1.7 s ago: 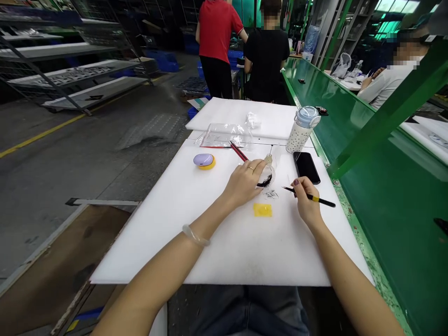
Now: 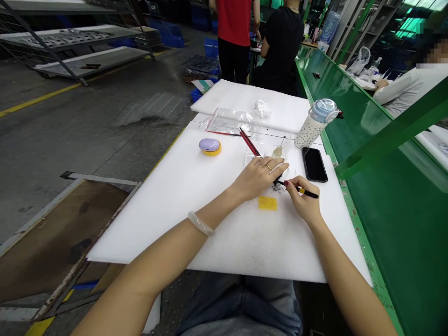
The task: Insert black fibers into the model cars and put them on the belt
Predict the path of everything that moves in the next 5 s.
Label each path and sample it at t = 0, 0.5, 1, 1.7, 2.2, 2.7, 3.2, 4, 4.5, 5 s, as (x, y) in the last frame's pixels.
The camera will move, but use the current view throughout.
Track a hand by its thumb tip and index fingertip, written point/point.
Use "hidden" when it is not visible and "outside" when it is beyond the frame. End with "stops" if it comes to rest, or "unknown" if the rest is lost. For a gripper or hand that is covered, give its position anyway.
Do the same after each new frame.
clear round dish of black fibers: (278, 175) (277, 173) (270, 172) (229, 175) (212, 174) (212, 174) (212, 173) (221, 175) (224, 166) (224, 171)
black tweezers with yellow band: (299, 189) (301, 193) (316, 192) (292, 200) (285, 200) (290, 200) (288, 197) (283, 199) (297, 197) (291, 199)
left hand: (270, 173)/(286, 165) (267, 174)/(284, 163) (266, 185)/(269, 159) (228, 188)/(232, 165) (209, 185)/(214, 162) (208, 186)/(214, 162) (209, 186)/(214, 162) (220, 188)/(222, 164) (229, 178)/(220, 165) (229, 182)/(221, 170)
right hand: (286, 181)/(288, 190) (288, 184)/(290, 194) (305, 177)/(303, 188) (284, 200)/(280, 202) (278, 202)/(272, 200) (282, 200)/(278, 199) (279, 202)/(275, 196) (273, 206)/(269, 200) (291, 200)/(284, 197) (288, 205)/(276, 198)

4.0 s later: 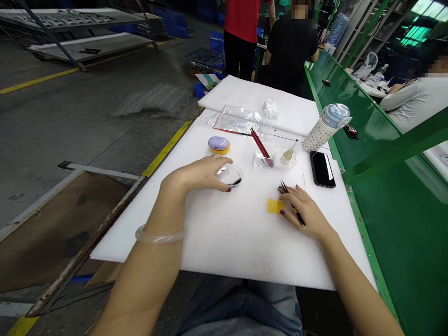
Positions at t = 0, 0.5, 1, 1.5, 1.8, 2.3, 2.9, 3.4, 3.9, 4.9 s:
clear round dish of black fibers: (230, 175) (233, 166) (233, 171) stops
black tweezers with yellow band: (293, 203) (308, 202) (301, 203) (301, 202) (300, 202) (310, 203) (323, 197) (316, 199) (315, 200) (323, 197)
left hand: (231, 189)/(231, 164) (239, 179)/(230, 164) (239, 183)/(229, 170) stops
right hand: (282, 210)/(278, 203) (300, 204)/(294, 201) (297, 209)/(286, 201) (296, 205)/(286, 198) (294, 202)/(285, 196) (303, 201)/(294, 200) (304, 198)/(302, 200) (300, 200)/(301, 205) (299, 201)/(300, 206) (305, 194)/(308, 199)

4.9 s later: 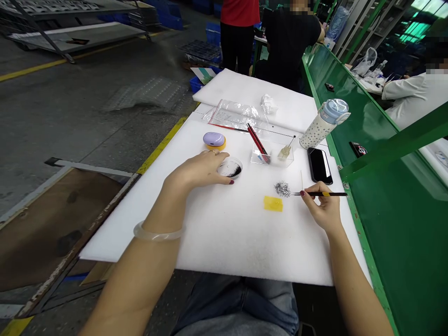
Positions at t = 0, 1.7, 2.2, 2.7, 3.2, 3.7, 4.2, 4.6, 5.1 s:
black tweezers with yellow band: (320, 194) hidden hidden (418, 242) (285, 268) (319, 183) (296, 152) (367, 225) (323, 238)
red and white model car on black base: (358, 149) (380, 168) (377, 177) (409, 225) (264, 260) (265, 248) (273, 244) (269, 243) (267, 240)
thin glue needle with black knob: (292, 140) (292, 140) (292, 140) (292, 140) (292, 140) (292, 140) (291, 142) (316, 216) (298, 230)
right hand: (302, 191)/(305, 196) (374, 166)/(377, 165) (369, 179)/(371, 177) (405, 226)/(416, 231) (277, 253)/(280, 261) (303, 168)/(301, 174) (291, 140)/(291, 146) (340, 191)/(340, 213) (306, 216)/(308, 235)

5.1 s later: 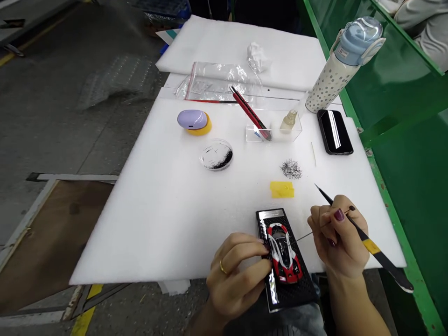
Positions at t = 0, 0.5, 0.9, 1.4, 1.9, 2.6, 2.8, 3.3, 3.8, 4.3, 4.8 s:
black tweezers with yellow band: (363, 238) (365, 240) (421, 177) (321, 120) (347, 163) (334, 166) (331, 166) (331, 153) (334, 153) (333, 153) (361, 160)
thin glue needle with black knob: (322, 225) (323, 227) (348, 158) (301, 106) (295, 103) stops
right hand: (333, 208)/(337, 232) (337, 208)/(338, 231) (368, 142)/(363, 157) (310, 96)/(310, 108) (342, 143)/(308, 150) (306, 160)/(304, 164) (307, 160)/(306, 158) (306, 158)/(317, 159) (311, 157)/(321, 158) (312, 158)/(322, 158) (331, 161)/(335, 166)

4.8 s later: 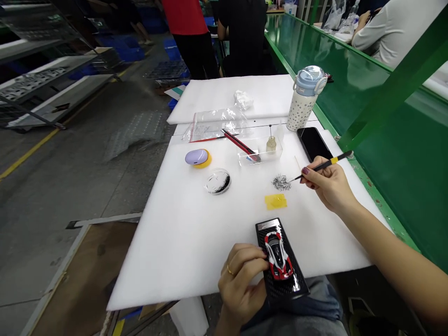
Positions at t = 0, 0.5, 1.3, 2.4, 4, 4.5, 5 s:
black tweezers with yellow band: (323, 166) (318, 215) (312, 198) (319, 231) (309, 231) (308, 231) (315, 224)
left hand: (265, 265)/(269, 267) (273, 260)/(271, 263) (265, 267)/(263, 265) (262, 258)/(265, 260) unknown
right hand: (299, 171)/(309, 173) (285, 222)/(301, 223) (281, 198)/(295, 199) (299, 229)/(312, 237) (291, 234)/(305, 240) (290, 235)/(306, 241) (305, 223)/(315, 227)

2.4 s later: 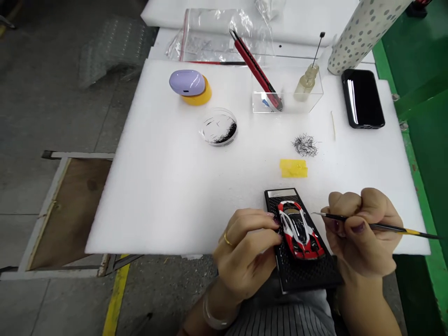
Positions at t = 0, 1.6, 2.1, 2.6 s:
black tweezers with yellow band: (382, 227) (360, 222) (360, 223) (374, 215)
right hand: (346, 218)/(356, 229) (328, 220)/(344, 230) (327, 221)/(345, 233) (359, 212)/(367, 217)

